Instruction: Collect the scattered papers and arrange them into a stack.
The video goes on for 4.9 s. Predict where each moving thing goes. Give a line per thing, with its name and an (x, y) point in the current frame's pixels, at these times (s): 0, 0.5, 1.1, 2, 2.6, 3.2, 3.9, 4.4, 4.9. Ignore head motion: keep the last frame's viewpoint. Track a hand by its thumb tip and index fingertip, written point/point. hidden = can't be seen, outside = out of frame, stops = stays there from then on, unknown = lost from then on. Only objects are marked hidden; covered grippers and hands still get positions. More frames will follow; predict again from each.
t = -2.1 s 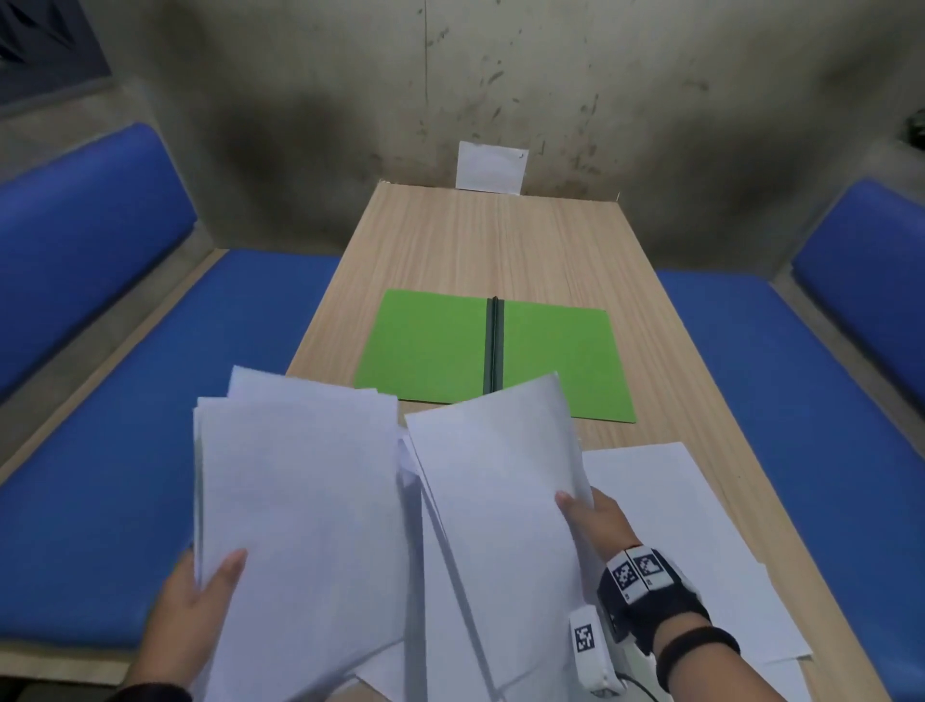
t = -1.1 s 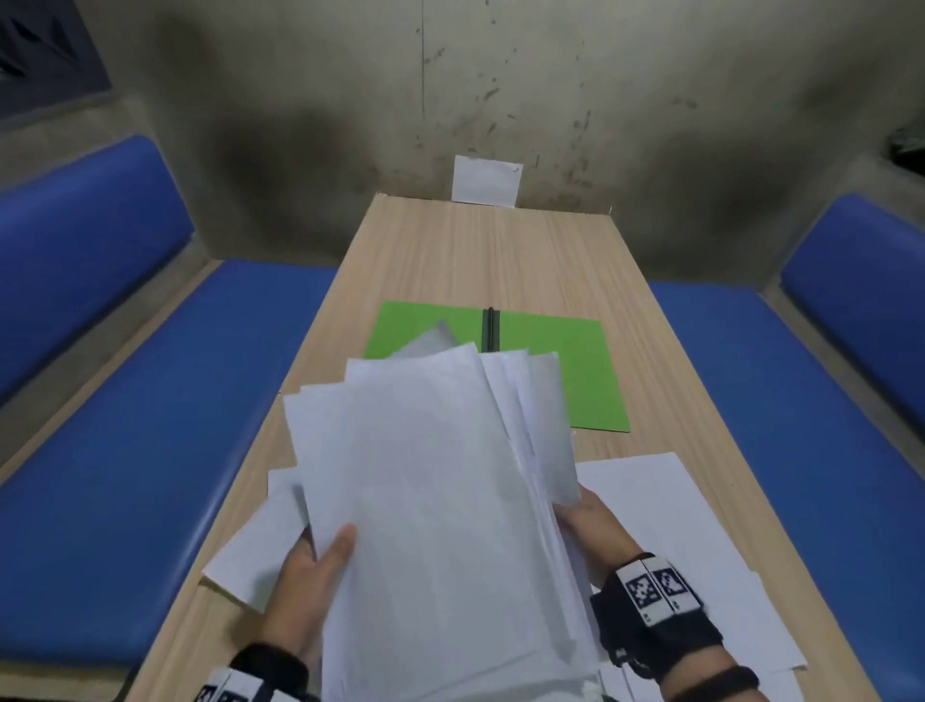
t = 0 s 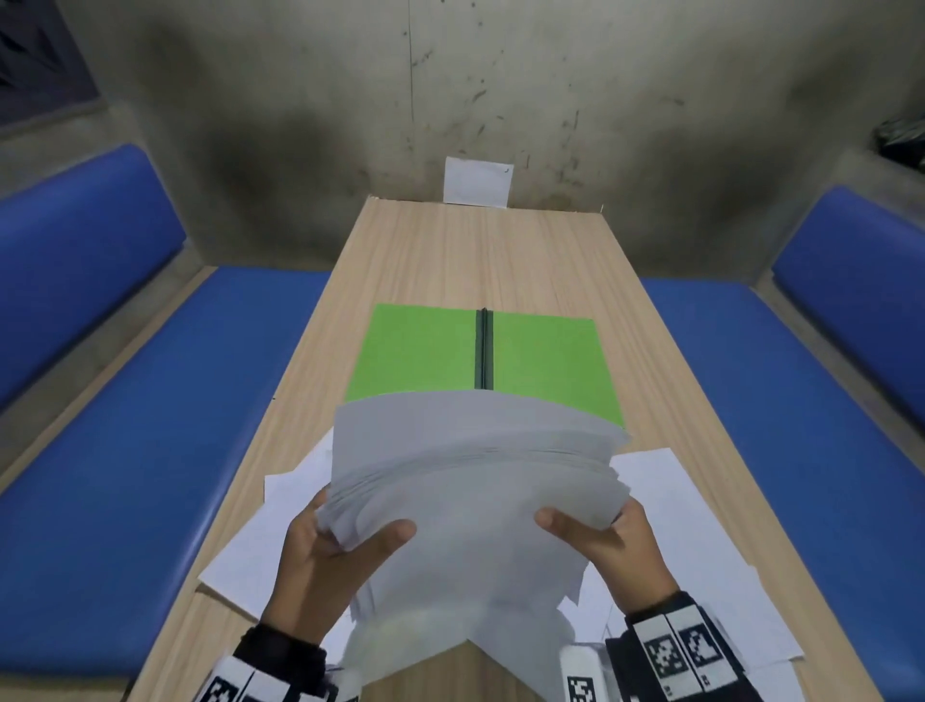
stack of white papers: (474, 499) (477, 529) (475, 519) (466, 532) (341, 520) (374, 573) (384, 572) (352, 562) (324, 556)
loose white paper sheets: (687, 550) (687, 550) (687, 550) (687, 550) (687, 550) (687, 550) (652, 573) (731, 526) (618, 613)
left hand: (423, 559)/(394, 491) (409, 480)/(378, 405) (428, 549)/(413, 521) (428, 572)/(400, 538) (297, 539)/(284, 544) (322, 596)/(307, 597) (330, 597)/(307, 585) (302, 578)/(287, 573) (274, 567)/(258, 561)
right hand: (535, 514)/(542, 483) (589, 419)/(585, 469) (518, 535)/(525, 509) (512, 534)/(530, 521) (555, 542)/(582, 493) (641, 524)/(639, 537) (734, 602)/(730, 587) (801, 575)/(800, 561) (681, 599)/(667, 556)

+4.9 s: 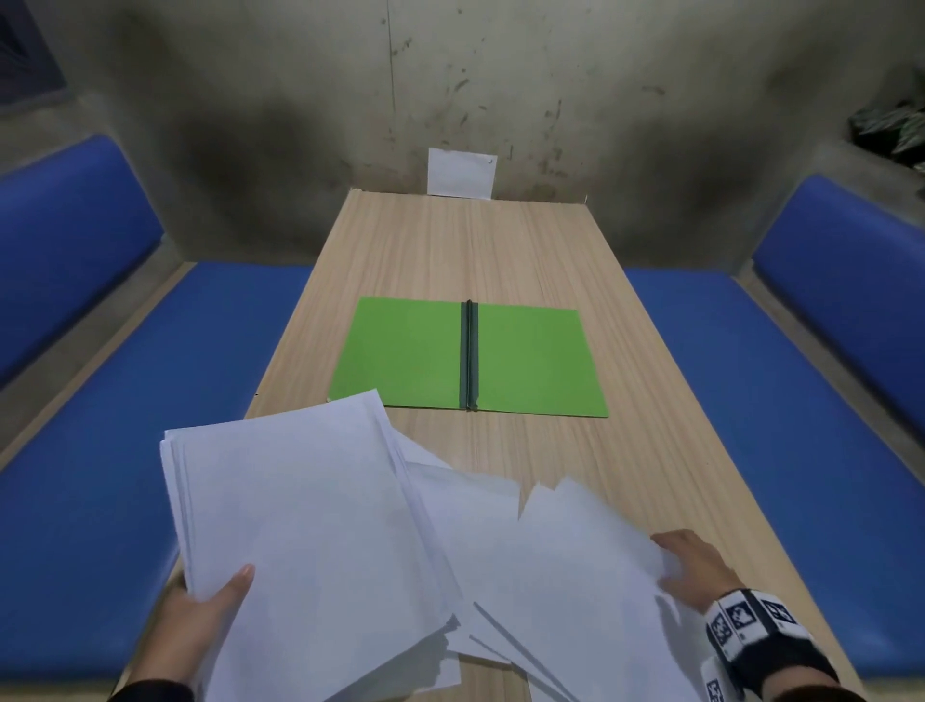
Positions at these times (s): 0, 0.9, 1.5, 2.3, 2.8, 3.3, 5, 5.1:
stack of white papers: (308, 550) (409, 572) (459, 530) hidden hidden hidden hidden (645, 500)
loose white paper sheets: (593, 593) (655, 428) hidden hidden hidden hidden hidden hidden
loose white paper sheets: (470, 514) (470, 514) (470, 514) hidden hidden hidden hidden (324, 513)
left hand: (257, 563)/(241, 557) (371, 598)/(305, 606) (369, 588)/(371, 560) unknown
right hand: (662, 580)/(649, 540) (701, 475)/(696, 480) (512, 566)/(511, 528) unknown

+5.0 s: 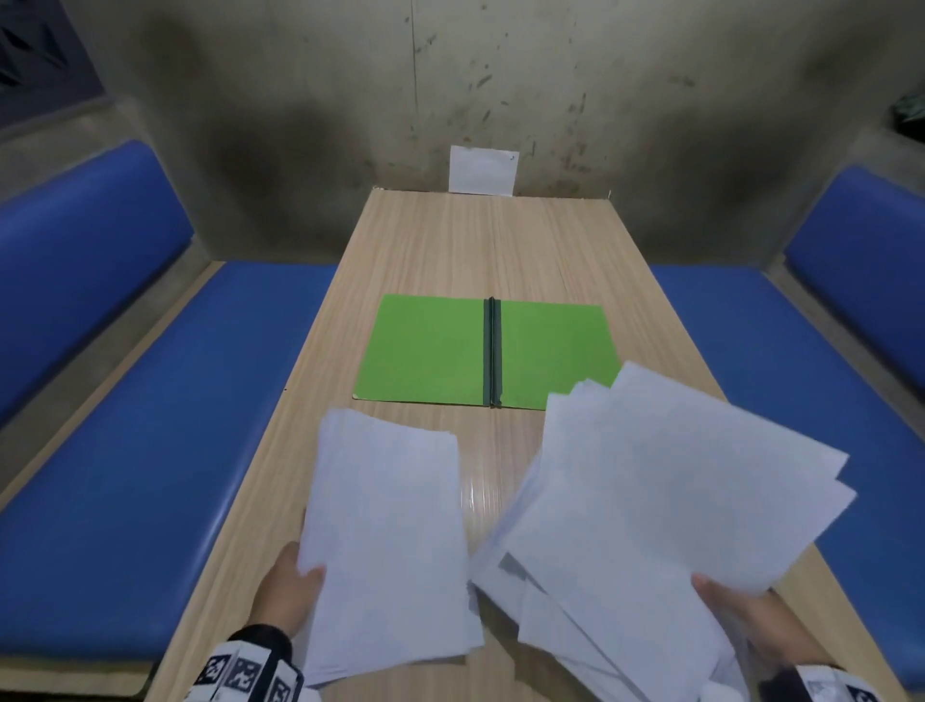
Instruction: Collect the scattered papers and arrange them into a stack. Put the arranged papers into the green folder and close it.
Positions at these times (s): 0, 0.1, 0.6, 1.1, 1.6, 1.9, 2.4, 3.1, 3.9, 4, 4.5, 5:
stack of white papers: hidden (677, 500) (508, 483) (532, 434) (510, 484) (511, 494) (507, 496) (494, 485) (495, 432) (501, 468) (501, 486) (498, 492)

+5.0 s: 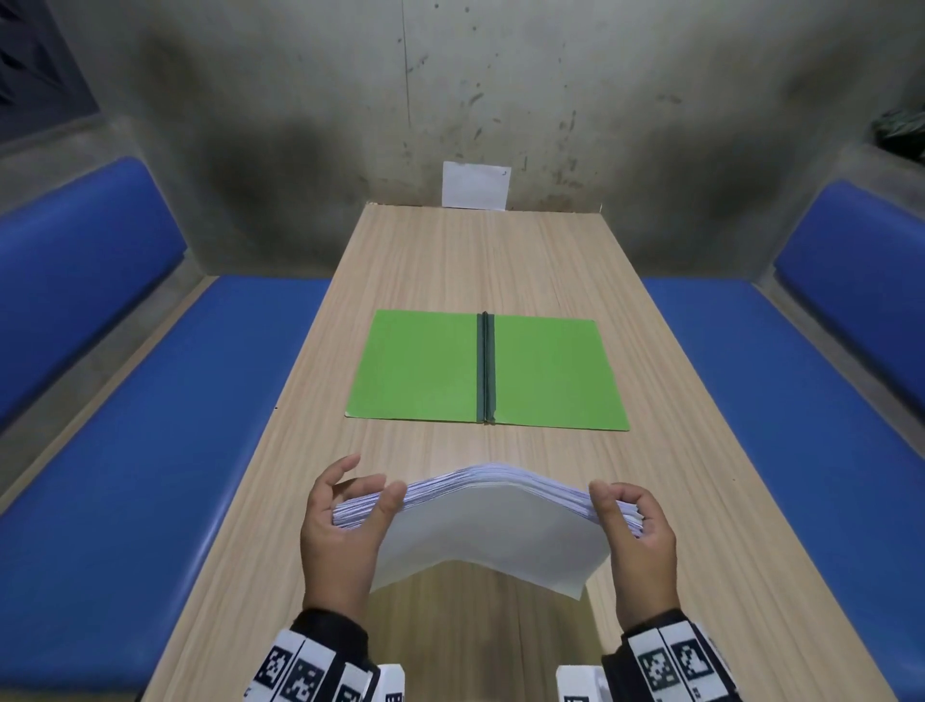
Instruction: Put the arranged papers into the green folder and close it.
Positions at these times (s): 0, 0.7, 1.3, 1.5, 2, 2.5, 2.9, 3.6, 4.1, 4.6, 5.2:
stack of white papers: (488, 518) (486, 514) (489, 513) (490, 508) (491, 499) (484, 519) (522, 529) (500, 537) (507, 540) (499, 537) (492, 535)
left hand: (403, 486)/(368, 458) (378, 504)/(378, 470) (388, 471)/(378, 463) (393, 464)/(388, 468) (394, 481)/(377, 469) (381, 503)/(364, 480) (519, 497)/(518, 449) (423, 504)/(421, 468) (403, 470)/(412, 492) (445, 519)/(425, 485) (432, 534)/(424, 501)
right hand: (598, 491)/(594, 498) (577, 522)/(571, 507) (602, 470)/(594, 484) (598, 465)/(596, 483) (587, 510)/(598, 506) (576, 514)/(570, 496) (553, 491)/(527, 483) (585, 521)/(580, 499) (621, 460)/(595, 503) (546, 554)/(551, 517) (534, 558)/(542, 553)

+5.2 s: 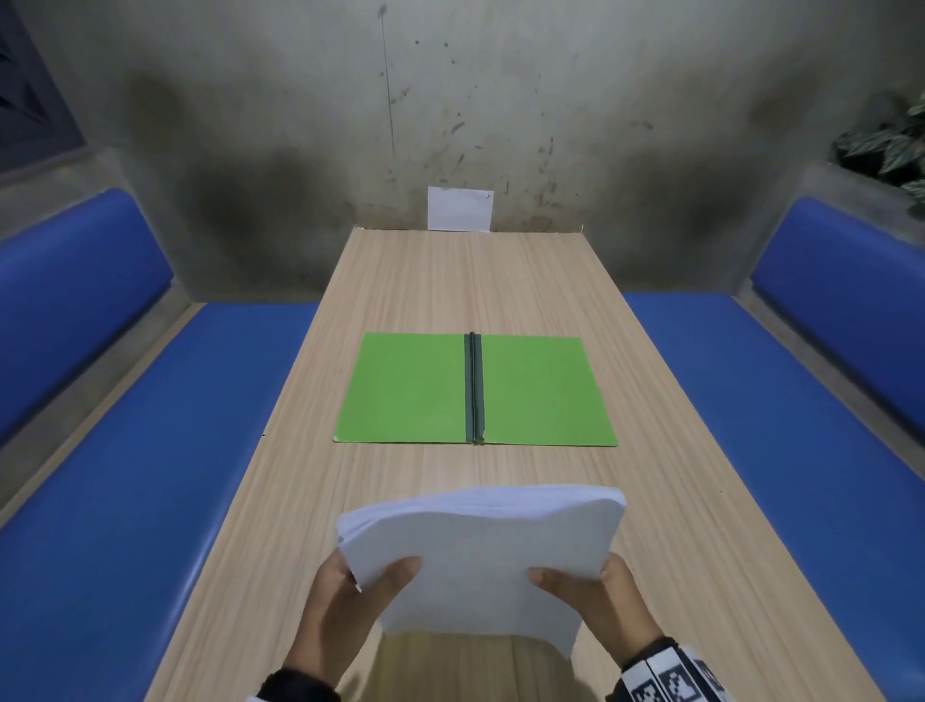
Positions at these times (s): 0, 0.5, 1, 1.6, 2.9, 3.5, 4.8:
stack of white papers: (481, 557) (490, 559) (483, 567) (485, 528) (501, 564) (489, 565) hidden
left hand: (421, 559)/(412, 525) (446, 542)/(473, 533) (379, 528)/(395, 521) (382, 528)/(398, 523) (452, 560)/(388, 442) (417, 560)/(428, 535) (460, 450)/(449, 424)
right hand: (524, 579)/(532, 574) (527, 543)/(522, 552) (567, 546)/(563, 513) (589, 514)/(562, 516) (557, 539)/(539, 536) (574, 545)/(576, 535) unknown

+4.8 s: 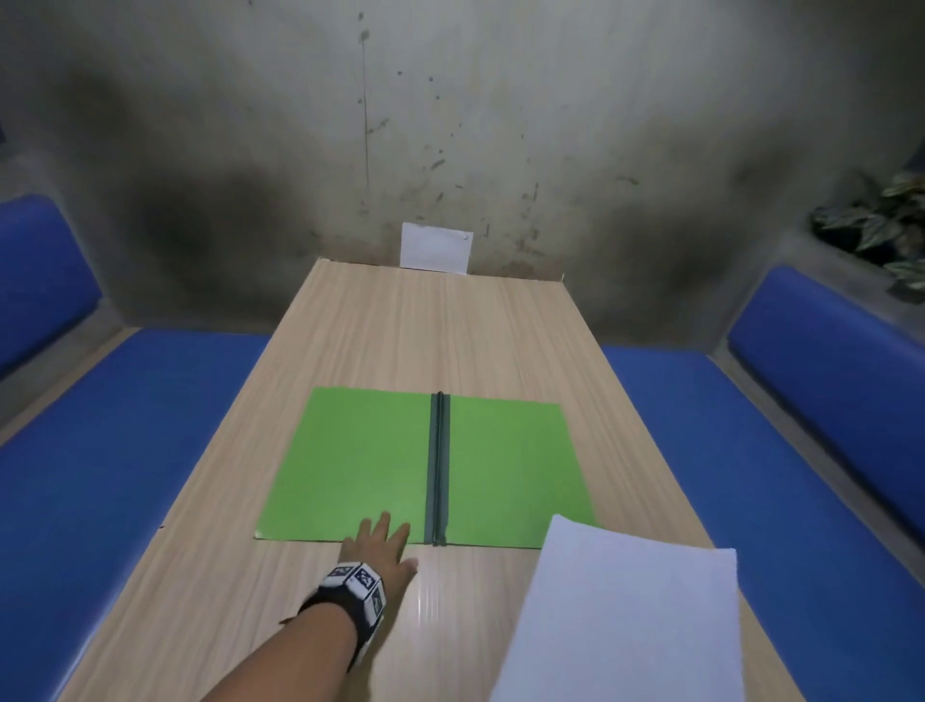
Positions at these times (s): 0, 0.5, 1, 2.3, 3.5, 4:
stack of white papers: hidden hidden outside (540, 700) hidden hidden
green folder: (437, 468) (417, 625) outside outside (527, 684) (563, 630)
left hand: (416, 555)/(405, 515) outside outside outside outside outside/(476, 687)

